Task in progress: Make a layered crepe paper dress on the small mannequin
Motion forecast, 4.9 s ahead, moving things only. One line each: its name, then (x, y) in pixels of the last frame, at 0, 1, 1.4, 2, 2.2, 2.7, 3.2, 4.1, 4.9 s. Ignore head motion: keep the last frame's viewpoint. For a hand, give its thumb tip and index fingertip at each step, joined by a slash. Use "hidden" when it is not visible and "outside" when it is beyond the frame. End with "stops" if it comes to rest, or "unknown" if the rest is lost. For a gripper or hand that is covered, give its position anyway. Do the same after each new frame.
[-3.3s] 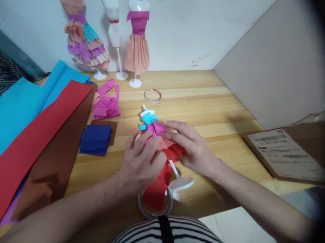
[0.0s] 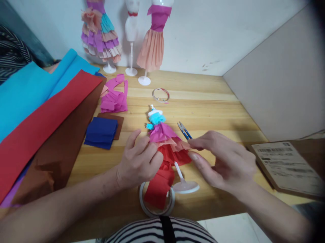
small mannequin with blue, pink, peach and red paper dress: (165, 138) (165, 139) (165, 142) (166, 143) (165, 142) (165, 142) (164, 143) (165, 143) (169, 146)
red crepe paper ruffle strip: (160, 182) (161, 186) (160, 187) (161, 187) (168, 178) (167, 175) (167, 176) (168, 178) (168, 178)
left hand: (154, 150)/(153, 161) (160, 158)/(160, 164) (161, 158)/(159, 165) (157, 157)/(156, 165) (157, 155)/(156, 164) (155, 152)/(154, 159) (158, 154)/(155, 164) (162, 160)/(159, 165) (158, 159)/(154, 167)
right hand: (186, 151)/(183, 147) (172, 145)/(174, 150) (173, 150)/(174, 155) (181, 171)/(177, 150) (174, 160)/(169, 143) (176, 152)/(167, 140) (178, 150)/(169, 145) (170, 149)/(168, 150) (208, 206)/(185, 168)

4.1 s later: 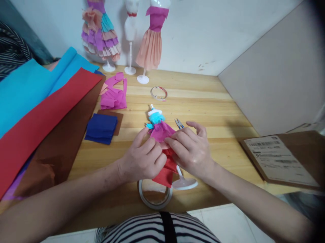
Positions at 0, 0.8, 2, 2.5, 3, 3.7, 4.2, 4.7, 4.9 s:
small mannequin with blue, pink, peach and red paper dress: (163, 136) (167, 138) (166, 140) (167, 141) (170, 140) (164, 143) (164, 136) (158, 126) (157, 127)
white tape roll: (155, 190) (155, 190) (155, 190) (155, 190) (155, 190) (157, 190) (133, 189) (154, 213) (131, 188)
red crepe paper ruffle strip: (166, 169) (166, 169) (165, 171) (165, 171) (166, 171) (166, 171) (148, 171) (162, 175) (146, 163)
left hand: (160, 152)/(158, 157) (157, 151)/(153, 159) (161, 157)/(161, 155) (160, 157)/(159, 156) (157, 145)/(151, 155) (147, 179)/(145, 176) (132, 168)/(130, 170) (155, 181)/(142, 174) (136, 163)/(127, 162)
right hand: (168, 142)/(166, 143) (202, 188)/(181, 158) (185, 167)/(174, 130) (182, 166)/(174, 134) unknown

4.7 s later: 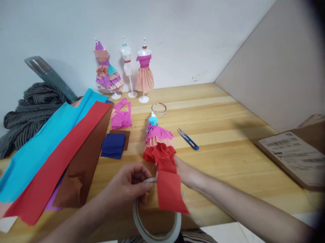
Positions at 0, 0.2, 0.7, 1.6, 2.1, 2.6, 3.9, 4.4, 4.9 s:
small mannequin with blue, pink, peach and red paper dress: (158, 138) (159, 139) (151, 143) (161, 145) (155, 146) (155, 146) (155, 149) (153, 148) (151, 149)
white tape roll: (157, 211) (138, 192) (145, 210) (149, 213) (143, 213) (143, 225) (171, 238) (152, 217) (135, 195)
red crepe paper ruffle strip: (169, 184) (153, 174) (159, 186) (196, 177) (192, 166) (191, 169) (166, 167) (178, 173) (179, 170)
left hand: (158, 186)/(148, 182) (141, 172)/(136, 172) (147, 193)/(146, 189) (154, 189)/(149, 190) (145, 177)/(143, 178) (149, 185)/(145, 187) (164, 198)/(164, 196) (150, 187)/(149, 187) (137, 179)/(140, 180)
right hand: (152, 173)/(157, 169) (155, 171)/(159, 171) (165, 170)/(166, 171) (188, 162)/(181, 159) (195, 161)/(194, 160) (192, 161)/(200, 164) (163, 177)/(177, 185) (175, 168)/(185, 172) (178, 170)/(179, 170)

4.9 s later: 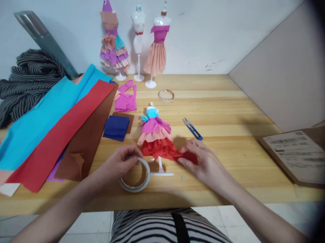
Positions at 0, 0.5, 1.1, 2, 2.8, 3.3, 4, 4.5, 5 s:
blue thread snips: (193, 129) (193, 129) (192, 129) hidden (154, 150) (158, 156) (147, 153) (147, 151) (149, 153)
red crepe paper ruffle strip: (182, 155) (166, 166) (156, 173) (137, 171) (132, 172) (132, 169) (131, 162) (131, 162) (129, 161)
left hand: (140, 159)/(142, 161) (153, 163)/(148, 178) (150, 161)/(138, 172) (132, 158)/(131, 158) (128, 159)/(126, 159) (133, 152)/(131, 158) (132, 151)/(130, 155) (133, 150)/(129, 155) (130, 150)/(130, 153)
right hand: (182, 155)/(182, 155) (170, 164)/(172, 172) (194, 133)/(192, 125) unknown

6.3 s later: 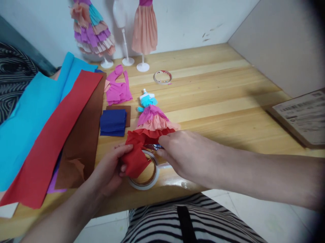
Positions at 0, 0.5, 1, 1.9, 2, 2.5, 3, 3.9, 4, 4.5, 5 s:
blue thread snips: (155, 146) (158, 146) (159, 147) (159, 143) (158, 144) (165, 147) (172, 152) (195, 124) stops
red crepe paper ruffle strip: (136, 159) (133, 158) (137, 158) (146, 154) (146, 154) (143, 157) (140, 156) (134, 158) (135, 158) (134, 157) (137, 160)
left hand: (136, 146)/(130, 152) (131, 147)/(128, 150) (135, 148)/(128, 152) (140, 149)/(138, 155) (140, 150)/(138, 156) (139, 150)/(138, 152) (133, 148)/(133, 146) (133, 147)/(132, 151) (133, 148)/(132, 152) (130, 146)/(128, 151) (127, 146)/(131, 160)
right hand: (164, 151)/(168, 158) (160, 149)/(166, 156) (158, 149)/(164, 157) (158, 145)/(165, 156) (160, 146)/(166, 158) (164, 147)/(171, 160) (172, 155)/(176, 159) (158, 153)/(148, 147) (152, 149)/(150, 148) (158, 150)/(163, 158) (165, 150)/(165, 158)

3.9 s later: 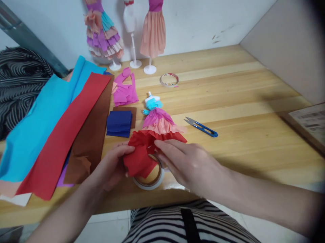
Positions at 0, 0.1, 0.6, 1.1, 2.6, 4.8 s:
small mannequin with blue, pink, peach and red paper dress: (159, 124) (159, 124) (159, 124) (159, 124) (161, 128) (189, 141)
white tape roll: (148, 171) (148, 171) (148, 171) (148, 171) (148, 171) (138, 88)
red crepe paper ruffle strip: (139, 159) (140, 159) (139, 158) (142, 161) (144, 178) (135, 184)
left hand: (138, 148)/(137, 151) (138, 149)/(137, 152) (135, 147)/(133, 151) (132, 146)/(136, 160) (154, 150)/(153, 156) (100, 123)/(93, 122)
right hand: (163, 155)/(153, 148) (157, 151)/(155, 150) (163, 153)/(167, 160) (170, 153)/(169, 161) (171, 168)/(174, 182) (192, 69)/(206, 80)

